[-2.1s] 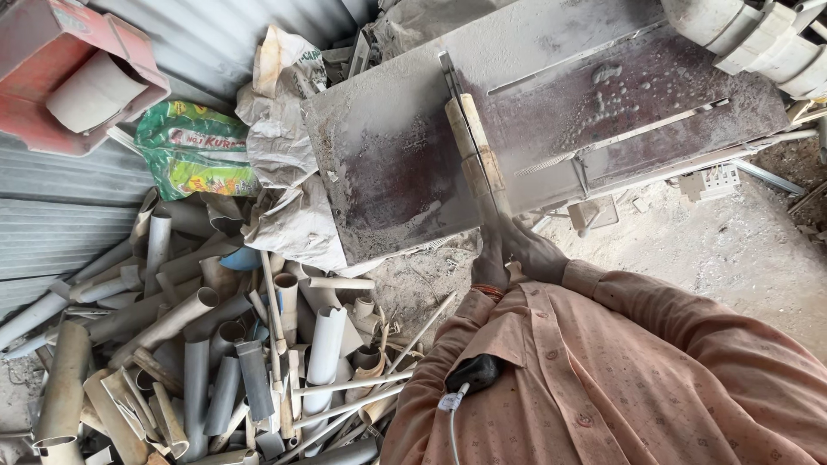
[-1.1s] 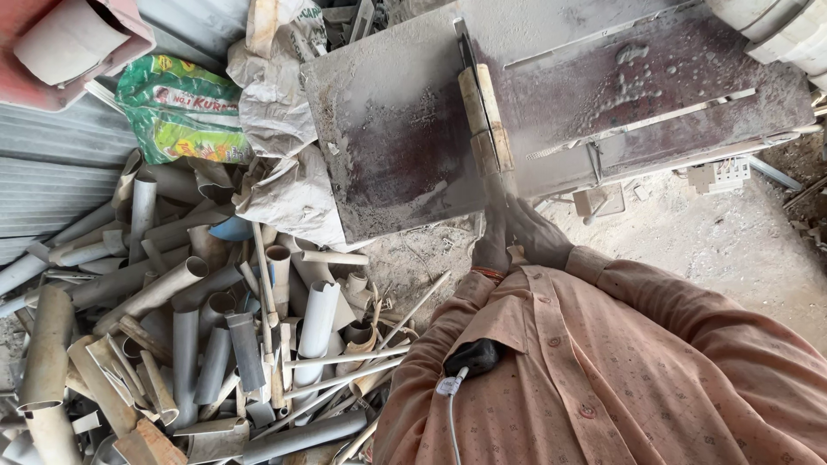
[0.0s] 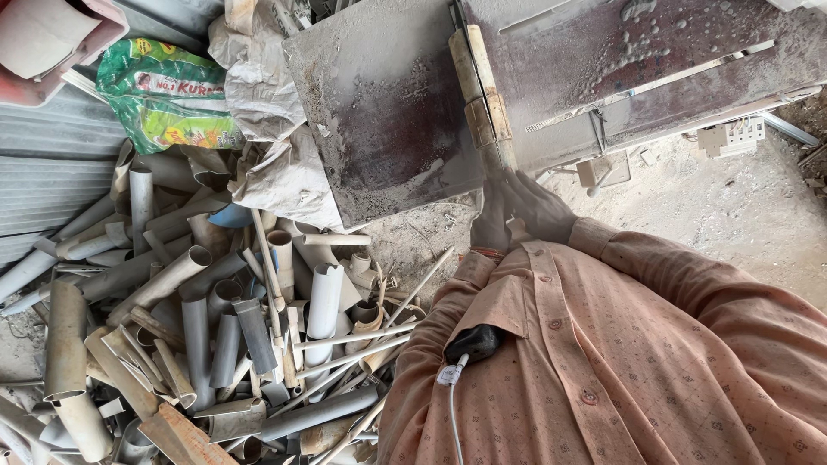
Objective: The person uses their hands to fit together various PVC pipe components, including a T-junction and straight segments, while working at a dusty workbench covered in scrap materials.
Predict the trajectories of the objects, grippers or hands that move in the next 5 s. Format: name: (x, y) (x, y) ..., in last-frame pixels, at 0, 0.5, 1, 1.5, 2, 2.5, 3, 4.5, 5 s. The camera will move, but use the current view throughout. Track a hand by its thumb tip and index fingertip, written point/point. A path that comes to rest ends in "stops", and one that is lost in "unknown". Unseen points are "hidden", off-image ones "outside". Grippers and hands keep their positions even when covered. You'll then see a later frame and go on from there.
stained cream pipe with coupling (section): (487, 119) (486, 119) (487, 115) (486, 114) (485, 108) (483, 107) (481, 104) stops
left hand: (501, 217)/(495, 180) (500, 216)/(494, 180) (502, 214)/(500, 183) (501, 215)/(496, 179) (504, 209)/(498, 176) (502, 202)/(499, 176) (502, 201)/(492, 165) (493, 187)/(494, 160) (501, 184)/(499, 157)
right hand: (523, 207)/(502, 180) (521, 204)/(500, 179) (517, 201)/(501, 187) (511, 207)/(502, 180) (516, 198)/(501, 176) (504, 219)/(497, 174) (513, 195)/(497, 166) (520, 184)/(499, 157) (522, 183)/(497, 162)

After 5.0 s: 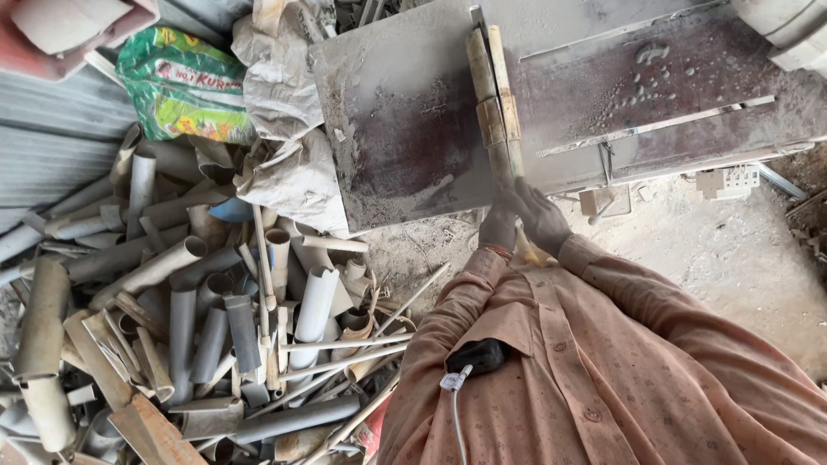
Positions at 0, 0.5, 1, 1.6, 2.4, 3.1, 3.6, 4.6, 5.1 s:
stained cream pipe with coupling (section): (499, 120) (494, 107) (490, 112) (464, 109) (467, 119) (469, 182) (453, 194) (345, 207) (400, 181)
stained cream half-pipe: hidden hidden hidden (523, 104) (527, 115) (544, 169) (536, 155) (466, 129) (453, 158)
left hand: (509, 204)/(510, 178) (502, 200)/(511, 177) (489, 195)/(506, 170) (467, 187)/(456, 174) (478, 196)/(464, 190) (452, 225)/(488, 228) (466, 250)/(481, 246) (419, 251)/(380, 246) (451, 242)/(413, 230)
right hand: (531, 206)/(510, 183) (531, 202)/(511, 179) (522, 197)/(503, 180) (527, 174)/(544, 149) (534, 199)/(535, 197) (572, 200)/(541, 218) (558, 211)/(540, 204) (484, 203)/(495, 165) (502, 218)/(508, 183)

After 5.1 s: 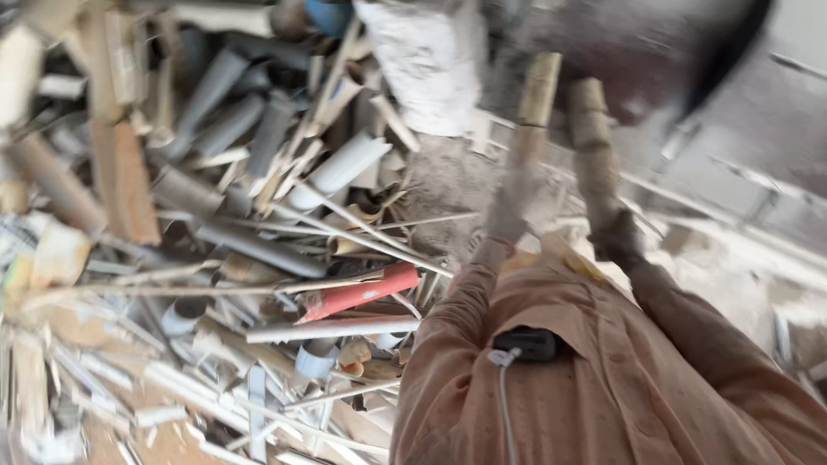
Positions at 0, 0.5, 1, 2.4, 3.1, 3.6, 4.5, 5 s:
stained cream pipe with coupling (section): (531, 127) (553, 148) (299, 120) (172, 232) stops
stained cream half-pipe: (593, 149) (530, 167) (243, 146) hidden hidden hidden hidden hidden
left hand: (521, 216)/(501, 179) (540, 233)/(536, 214) (254, 165)/(246, 157) (383, 242)/(386, 238) (460, 265)/(447, 257) (457, 227)/(438, 220) (474, 227)/(456, 215) (465, 233)/(450, 223)
right hand: (585, 233)/(615, 209) (536, 231)/(551, 224) (424, 258)/(418, 237) (508, 279)/(521, 278) (653, 301)/(654, 294) (662, 249)/(662, 240) (641, 248)/(643, 241) (622, 254)/(619, 250)

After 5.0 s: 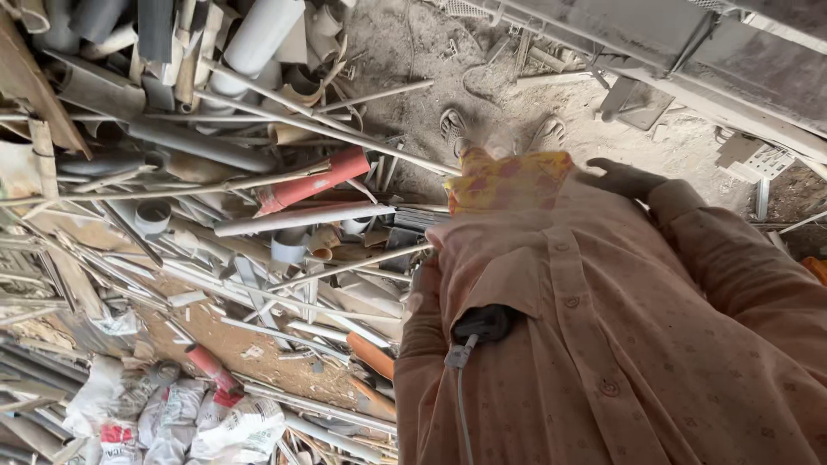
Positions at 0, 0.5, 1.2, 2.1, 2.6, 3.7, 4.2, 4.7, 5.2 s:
bent white PVC pipe with union fitting: hidden hidden outside outside (818, 274) (680, 281) (634, 167) (613, 76) (643, 56)
left hand: (379, 150)/(359, 136) (447, 259)/(438, 243) (485, 225)/(484, 209) (481, 221)/(476, 203) (564, 142)/(568, 106) (446, 221)/(456, 206) (433, 151)/(433, 139) outside outside
right hand: (590, 166)/(589, 161) (692, 261)/(693, 264) outside outside outside (823, 226)/(801, 221) (778, 118)/(788, 106) (723, 51)/(742, 68) (747, 67)/(786, 65)

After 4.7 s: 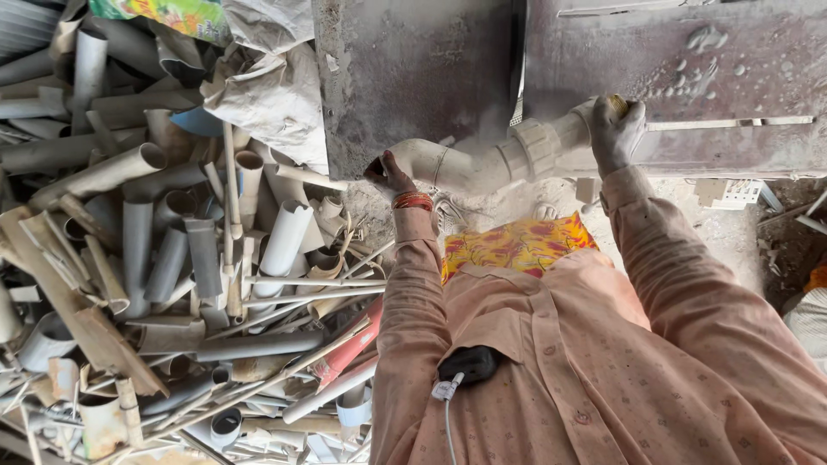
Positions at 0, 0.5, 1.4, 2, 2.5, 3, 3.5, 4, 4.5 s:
bent white PVC pipe with union fitting: (530, 150) (541, 131) (540, 118) (537, 93) (530, 85) (533, 78) (540, 118) (509, 112) (503, 117)
left hand: (387, 150)/(375, 160) (399, 88)/(402, 103) (418, 192)/(426, 193) (448, 185)/(455, 187) (455, 186)/(464, 190) (453, 183)/(463, 188) (415, 160)/(415, 166) (369, 85)/(360, 90) (418, 93)/(418, 82)
right hand: (600, 99)/(624, 101) (623, 103)/(650, 91) (586, 37)/(609, 14) (551, 64)/(573, 57) (548, 54)/(559, 37) (551, 47)/(559, 31) (575, 115)/(589, 102) (590, 84)/(587, 88) (563, 92)/(571, 87)

